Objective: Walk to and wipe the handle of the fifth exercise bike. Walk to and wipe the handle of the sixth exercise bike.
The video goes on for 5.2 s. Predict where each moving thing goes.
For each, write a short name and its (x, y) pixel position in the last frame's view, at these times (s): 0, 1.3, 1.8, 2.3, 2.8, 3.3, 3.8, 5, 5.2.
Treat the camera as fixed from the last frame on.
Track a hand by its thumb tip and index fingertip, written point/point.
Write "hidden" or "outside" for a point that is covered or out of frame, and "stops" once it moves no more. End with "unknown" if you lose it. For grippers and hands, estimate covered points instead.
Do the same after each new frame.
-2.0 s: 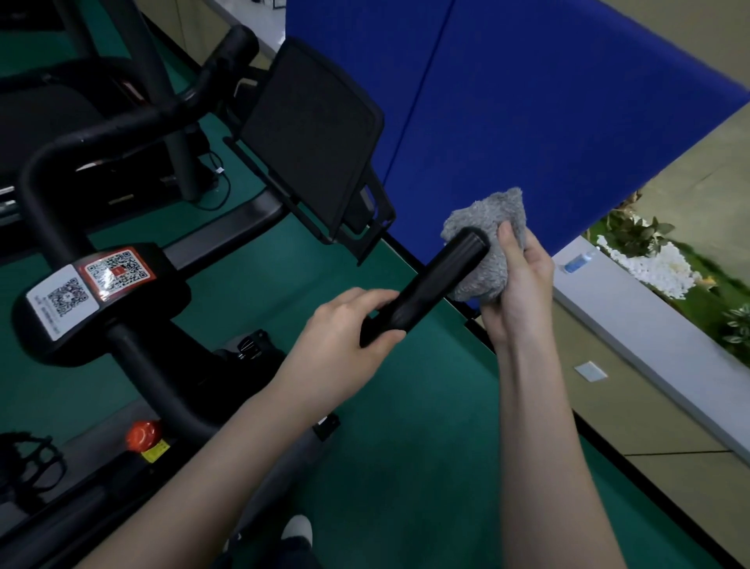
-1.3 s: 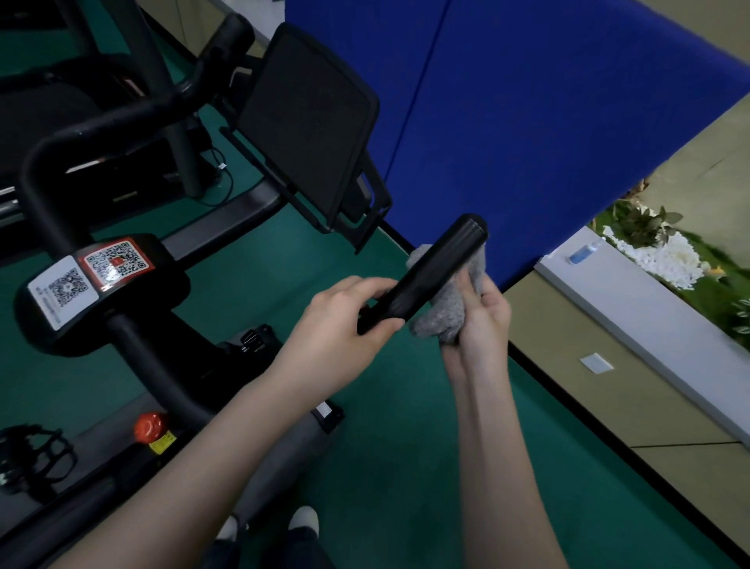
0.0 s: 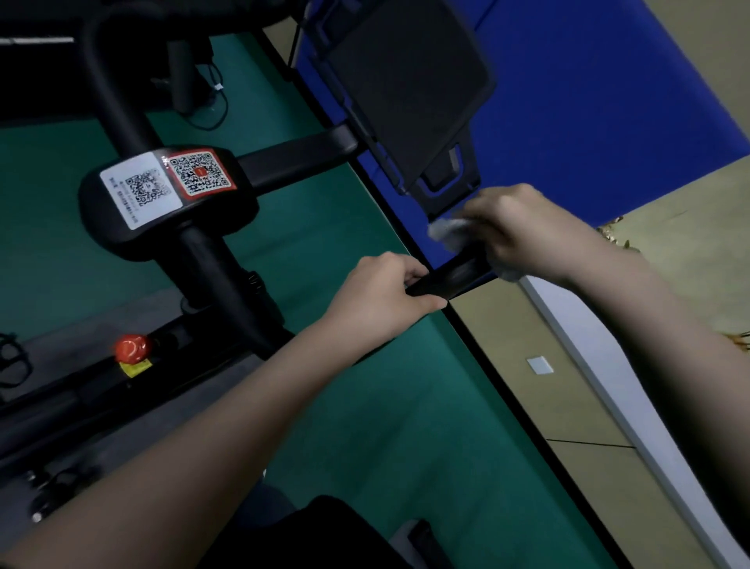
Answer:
grey cleaning cloth: (463, 236) (510, 355) (534, 489) outside (624, 517) (613, 369) (610, 292) (495, 107) (467, 79)
left hand: (443, 298)/(437, 284) (456, 295)/(458, 262) (494, 426)/(506, 401) (543, 503)/(545, 470) (517, 445)/(512, 407) (511, 339)/(501, 312) (519, 281)/(504, 259) (432, 135)/(410, 128) (410, 119)/(387, 116)
right hand: (481, 227)/(463, 224) (521, 344)/(521, 332) (549, 484)/(543, 479) outside (633, 517)/(628, 521) (615, 364)/(620, 359) (613, 284)/(613, 277) (496, 98)/(491, 96) (466, 71)/(462, 68)

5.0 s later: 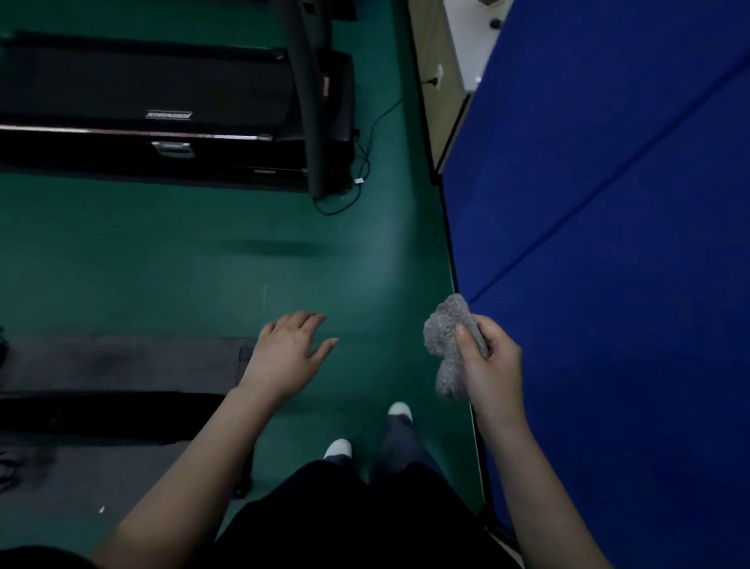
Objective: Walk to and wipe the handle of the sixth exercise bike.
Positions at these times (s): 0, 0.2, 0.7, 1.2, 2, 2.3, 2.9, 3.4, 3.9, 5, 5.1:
grey cleaning cloth: (449, 341) (423, 275) (419, 156) (268, 89) (92, 64) (51, 39) outside outside outside outside outside
left hand: (334, 338)/(321, 312) (318, 301)/(301, 285) (321, 221)/(297, 218) (218, 166)/(191, 169) (90, 167)/(57, 187) (71, 152)/(37, 177) outside outside outside outside outside
right hand: (457, 326)/(448, 320) (426, 261)/(418, 256) (417, 142)/(411, 142) (265, 81)/(257, 80) (83, 60)/(74, 59) (39, 34)/(31, 33) outside outside outside outside outside

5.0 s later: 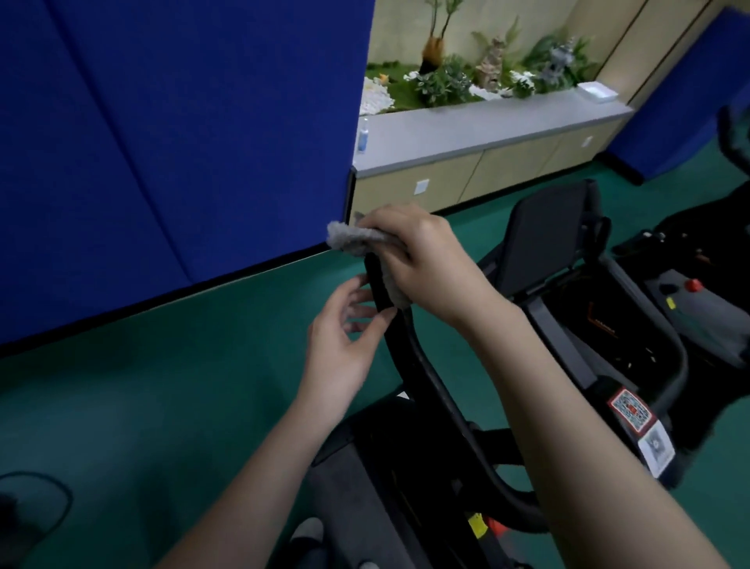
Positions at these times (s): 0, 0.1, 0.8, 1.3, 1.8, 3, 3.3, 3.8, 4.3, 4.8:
grey cleaning cloth: (369, 243) (374, 239) (399, 271) (408, 318) (391, 320) (359, 342) (396, 352) (401, 238) (394, 269) (402, 293)
left hand: (391, 309)/(377, 278) (390, 309)/(376, 277) (389, 333)/(371, 285) (389, 339)/(375, 301) (394, 353)/(377, 325) (403, 382)/(388, 359) (406, 377)/(391, 352) (409, 358)/(392, 337) (409, 357)/(388, 337) (406, 358)/(393, 341)
right hand: (380, 237)/(362, 235) (386, 234)/(370, 235) (416, 262)/(407, 280) (429, 322)/(414, 288) (417, 316)/(387, 306) (377, 329)/(360, 335) (420, 344)/(403, 344) (415, 227)/(394, 216) (399, 260)/(374, 263) (395, 269)/(371, 283)

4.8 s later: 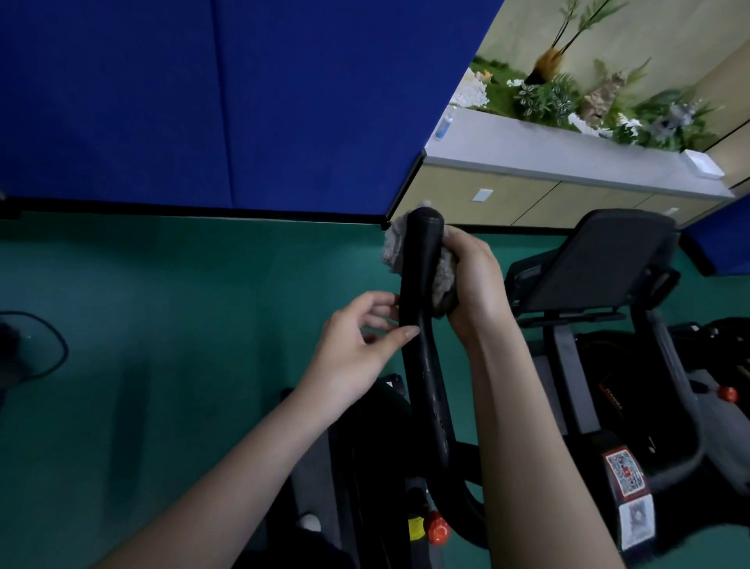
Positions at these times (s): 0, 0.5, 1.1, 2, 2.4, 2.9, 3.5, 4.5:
grey cleaning cloth: (436, 260) (435, 312) (448, 363) (455, 392) (447, 387) (439, 391) (445, 361) (456, 410)
left hand: (415, 328)/(409, 303) (408, 319)/(406, 296) (446, 256)/(447, 243) (450, 280)/(436, 285) (454, 284)/(440, 287) (450, 289)/(431, 293) stops
right hand: (438, 235)/(408, 239) (439, 298)/(420, 322) (445, 347)/(440, 341) (448, 374)/(449, 380) (446, 382)/(446, 394) (435, 402)/(431, 405) (447, 333)/(443, 346) (440, 357)/(441, 372)

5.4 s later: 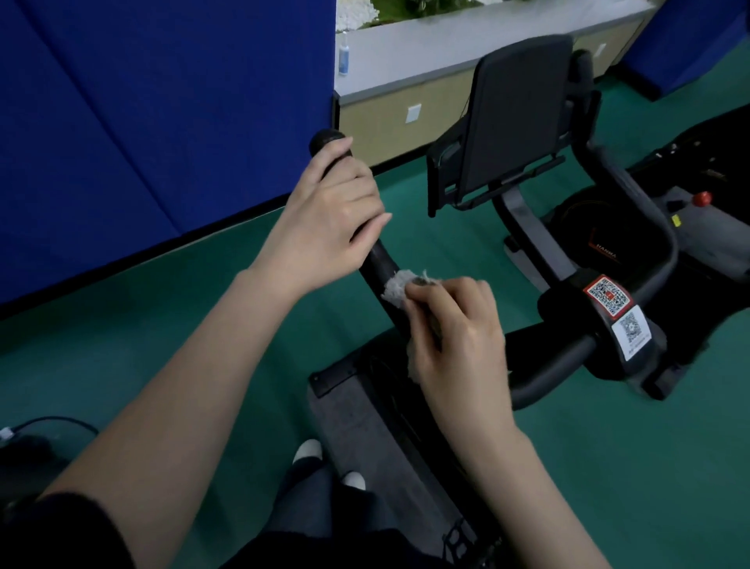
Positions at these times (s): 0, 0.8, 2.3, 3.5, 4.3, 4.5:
grey cleaning cloth: (409, 300) (355, 378) (338, 310) (406, 416) (405, 324) (414, 335)
left hand: (384, 205)/(367, 216) (381, 207)/(370, 218) (377, 208)/(370, 215) (395, 265)/(405, 262) (375, 241)/(388, 245) (378, 243)/(389, 250)
right hand: (416, 300)/(417, 295) (379, 372)/(371, 361) (356, 293)/(359, 296) (412, 414)/(431, 421) (400, 341)/(424, 324) (409, 341)/(434, 332)

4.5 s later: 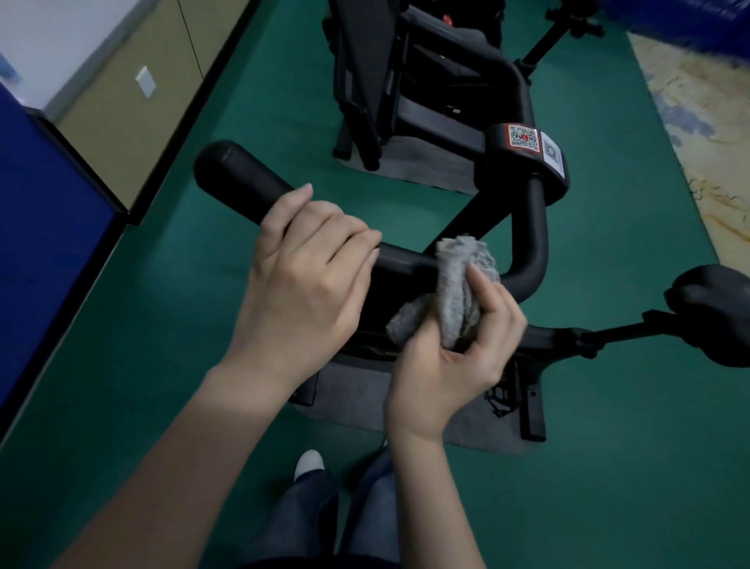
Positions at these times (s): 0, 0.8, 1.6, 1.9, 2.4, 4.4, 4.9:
grey cleaning cloth: (454, 290) (481, 274) (429, 264) (413, 262) (473, 270) hidden hidden
left hand: (362, 237)/(366, 235) (360, 241)/(366, 235) (362, 237)/(365, 235) (362, 237)/(366, 234) (407, 241)/(399, 241) unknown
right hand: (450, 298)/(471, 273) (515, 243)/(491, 251) (431, 234)/(427, 227) (377, 218)/(375, 227) (409, 249)/(410, 252) unknown

